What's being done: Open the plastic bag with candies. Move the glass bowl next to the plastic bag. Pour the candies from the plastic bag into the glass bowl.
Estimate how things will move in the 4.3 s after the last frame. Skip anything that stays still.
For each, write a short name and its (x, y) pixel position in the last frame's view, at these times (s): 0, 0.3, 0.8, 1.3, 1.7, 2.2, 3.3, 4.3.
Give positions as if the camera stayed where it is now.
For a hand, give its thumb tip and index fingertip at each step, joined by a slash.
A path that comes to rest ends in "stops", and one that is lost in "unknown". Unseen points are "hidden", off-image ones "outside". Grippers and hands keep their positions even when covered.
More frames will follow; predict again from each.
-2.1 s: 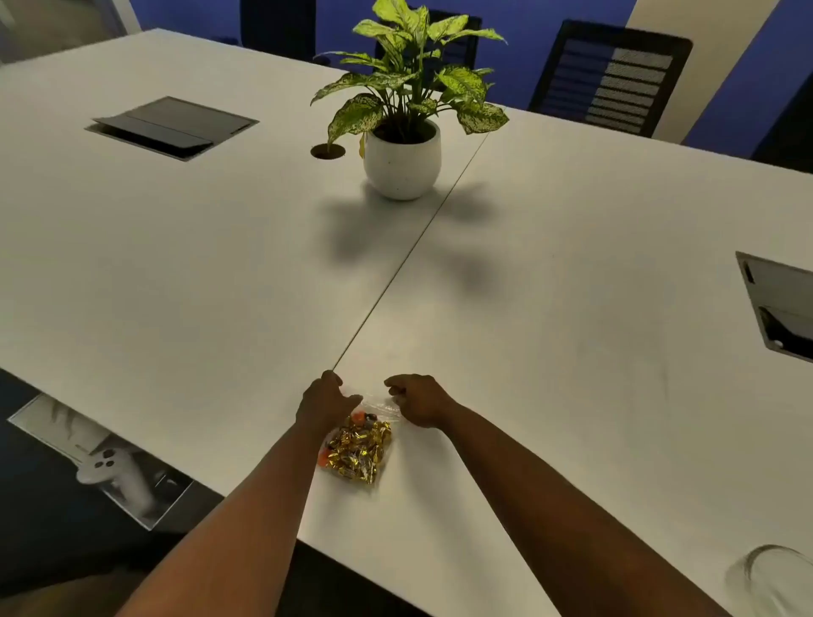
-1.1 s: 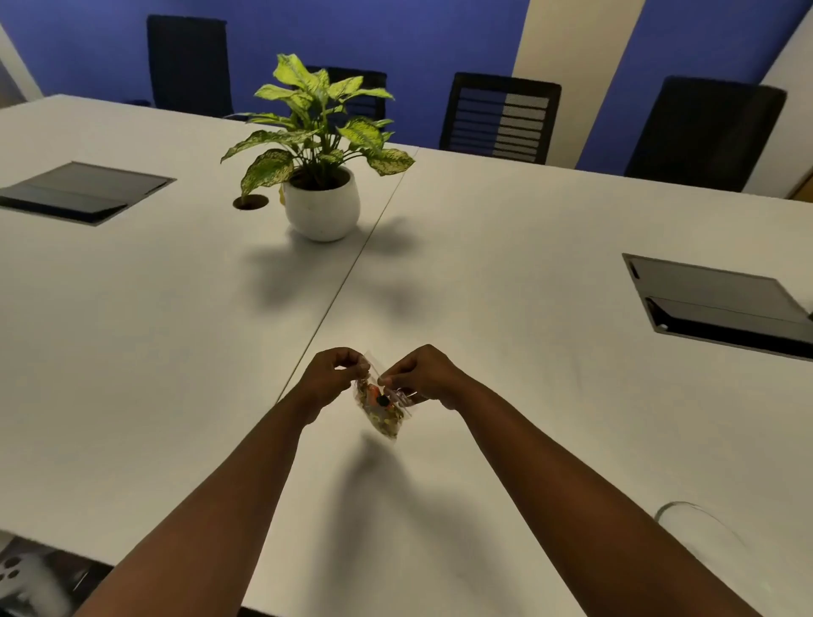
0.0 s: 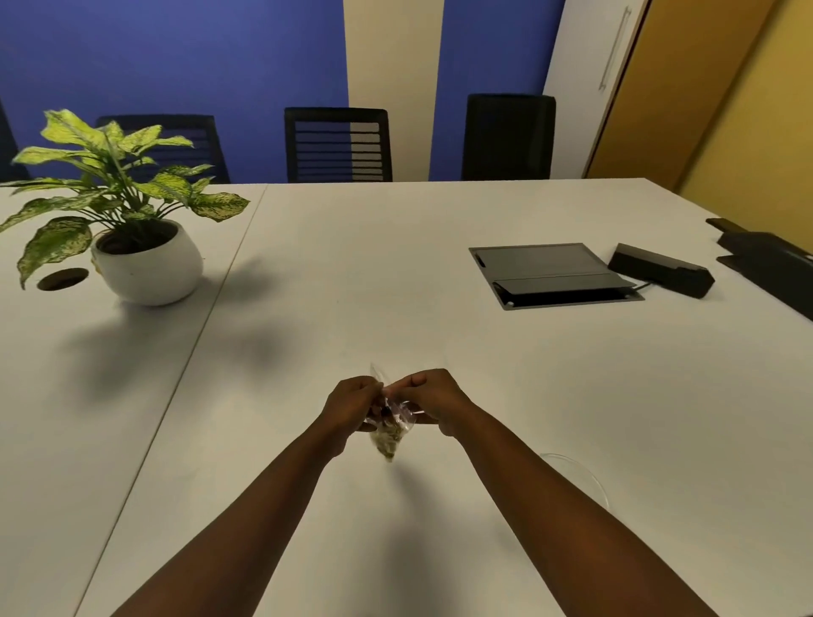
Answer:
clear plastic bag: (390, 420) (403, 416) (409, 410) (402, 418) (402, 428) (376, 424) (424, 379) (445, 435)
glass bowl: (568, 491) (568, 491) (568, 491) (568, 491) (561, 502) (476, 470) (436, 460) (436, 460)
gold and orange wrapped candies: (389, 433) (403, 428) (408, 423) (396, 428) (396, 437) (370, 433) (432, 398) (450, 448)
left hand: (378, 386)/(384, 401) (391, 392)/(394, 407) (387, 394)/(373, 409) (385, 392)/(388, 399) (385, 401)/(387, 408) (359, 399)/(362, 404) (393, 352)/(404, 357) (419, 449)/(419, 438)
right hand: (382, 396)/(388, 397) (401, 393)/(400, 396) (425, 382)/(424, 389) (452, 409)/(449, 396) (550, 473)/(543, 468) (498, 462)/(491, 461) (442, 377)/(421, 386) (454, 442)/(454, 416)

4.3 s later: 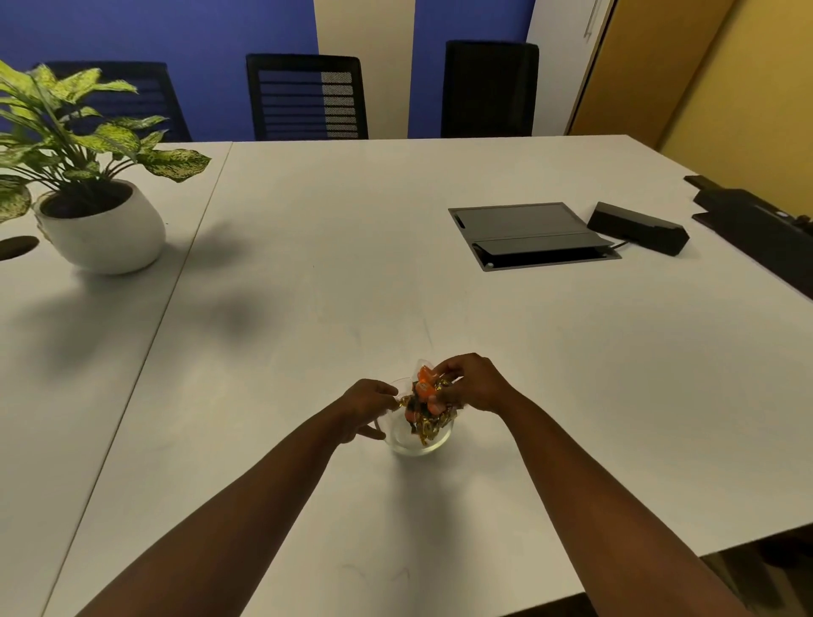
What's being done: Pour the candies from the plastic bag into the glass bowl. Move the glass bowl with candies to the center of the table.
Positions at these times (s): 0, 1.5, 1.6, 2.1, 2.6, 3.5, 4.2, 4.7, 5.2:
clear plastic bag: (423, 394) (356, 364) (344, 378) (332, 429) (334, 435) (334, 435) (334, 435) hidden hidden
glass bowl: (417, 422) (417, 422) (417, 422) (412, 418) (410, 409) (352, 321) (344, 269) (344, 245) (341, 240)
gold and orange wrapped candies: (428, 407) (414, 421) (414, 421) (413, 421) (411, 411) (355, 323) (347, 274) (346, 251) (344, 246)
left hand: (397, 409)/(398, 398) (335, 380)/(336, 379) (323, 396)/(324, 392) (313, 453)/(312, 449) (304, 408)/(273, 410) (313, 312)/(333, 316) (318, 266)/(328, 271) (323, 243)/(331, 248) (324, 241)/(330, 241)
right hand: (432, 401)/(432, 376) (421, 358)/(436, 340) (421, 377)/(439, 362) (437, 401)/(436, 403) (442, 403)/(434, 398) (393, 296)/(378, 307) (381, 251)/(369, 263) (373, 243)/(364, 242) (367, 242)/(361, 237)

